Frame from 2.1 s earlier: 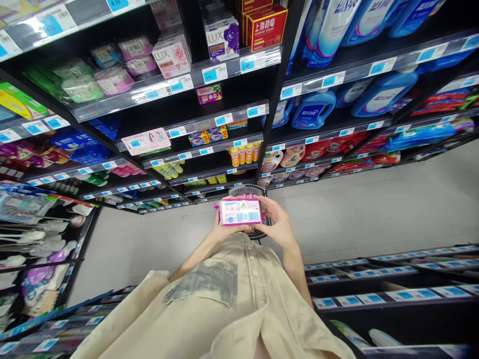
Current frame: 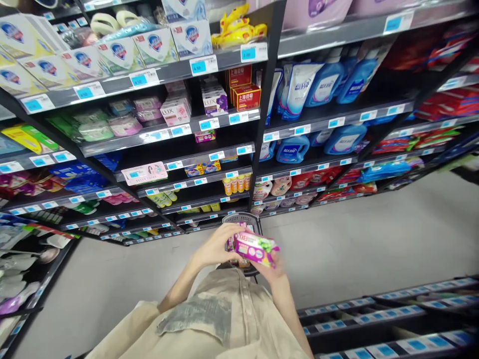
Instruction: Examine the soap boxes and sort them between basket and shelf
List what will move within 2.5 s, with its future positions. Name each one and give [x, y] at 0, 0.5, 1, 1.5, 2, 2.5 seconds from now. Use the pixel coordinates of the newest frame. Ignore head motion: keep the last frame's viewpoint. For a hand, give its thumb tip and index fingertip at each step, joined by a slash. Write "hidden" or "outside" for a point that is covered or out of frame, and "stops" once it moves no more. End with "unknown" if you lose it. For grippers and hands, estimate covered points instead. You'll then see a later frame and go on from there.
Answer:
pink laundry soap pack: [255, 248] [237, 254] [226, 211] [207, 142] stops
left hand: [246, 264]/[248, 232] [238, 266]/[239, 250] [224, 215]/[224, 207] [205, 147]/[204, 141] [213, 144]/[208, 137] [209, 141]/[207, 134]
right hand: [272, 250]/[247, 238] [239, 271]/[232, 238] [256, 240]/[246, 231] [246, 242]/[238, 239] unknown

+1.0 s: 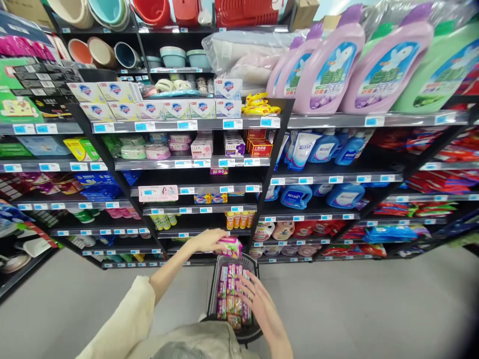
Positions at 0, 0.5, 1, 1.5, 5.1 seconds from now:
pink laundry soap pack: [229, 246] [221, 176] [223, 175] [223, 174] hidden
left hand: [227, 250]/[227, 241] [219, 180]/[219, 175] [225, 178]/[222, 172] [222, 175]/[222, 169] unknown
right hand: [257, 286]/[247, 273] [246, 285]/[237, 282] unknown

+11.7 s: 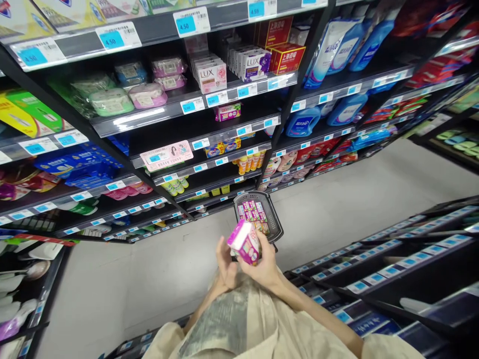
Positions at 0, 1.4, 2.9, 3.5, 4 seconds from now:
pink laundry soap pack: [245, 242] [227, 245] [227, 246] [235, 236] [236, 254]
left hand: [231, 261]/[224, 235] [195, 231]/[211, 230] [200, 230]/[209, 233] [223, 242]/[213, 223] [249, 272]/[238, 235]
right hand: [240, 255]/[249, 230] [230, 261]/[240, 231] [231, 260]/[238, 234] [240, 248]/[251, 227] [231, 273]/[230, 242]

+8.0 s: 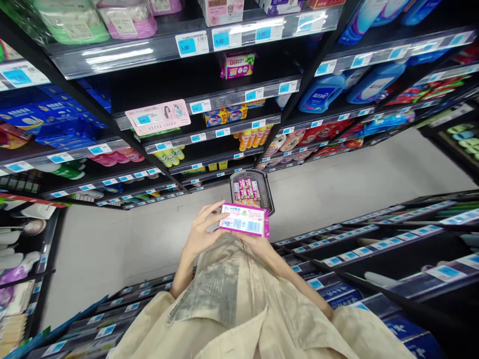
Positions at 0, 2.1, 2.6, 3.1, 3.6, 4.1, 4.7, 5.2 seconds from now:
pink laundry soap pack: [243, 219] [225, 223] [218, 232] [224, 187] [227, 101] [241, 65] stops
left hand: [229, 228]/[230, 214] [228, 233]/[227, 218] [220, 231]/[219, 221] [224, 190]/[219, 179] [232, 102]/[220, 94] [240, 66]/[237, 59] [236, 65]/[233, 61] [236, 66]/[229, 57]
right hand: [231, 232]/[243, 201] [229, 231]/[227, 210] [225, 239]/[216, 226] [253, 211]/[247, 204] [253, 211]/[250, 214] [264, 196]/[260, 199] [264, 189]/[260, 193] [266, 188]/[262, 192]

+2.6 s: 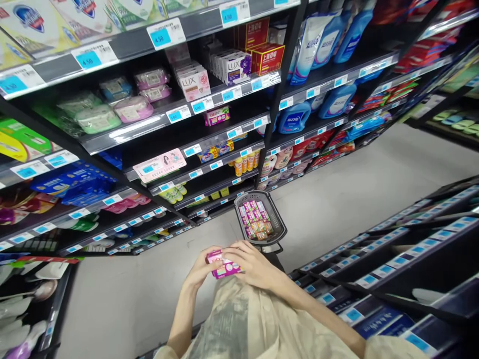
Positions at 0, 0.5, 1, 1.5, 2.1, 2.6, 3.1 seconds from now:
pink laundry soap pack: [224, 263] [222, 216] [212, 144] [219, 116] stops
left hand: [225, 261]/[224, 252] [222, 218]/[218, 209] [215, 145]/[206, 140] [219, 117]/[216, 113] [216, 117]/[213, 114] stops
right hand: [233, 271]/[220, 257] [251, 236]/[243, 230] [252, 236]/[251, 239] [261, 219]/[259, 222] [261, 212]/[258, 215] [263, 210]/[260, 214] [274, 216]/[270, 220]

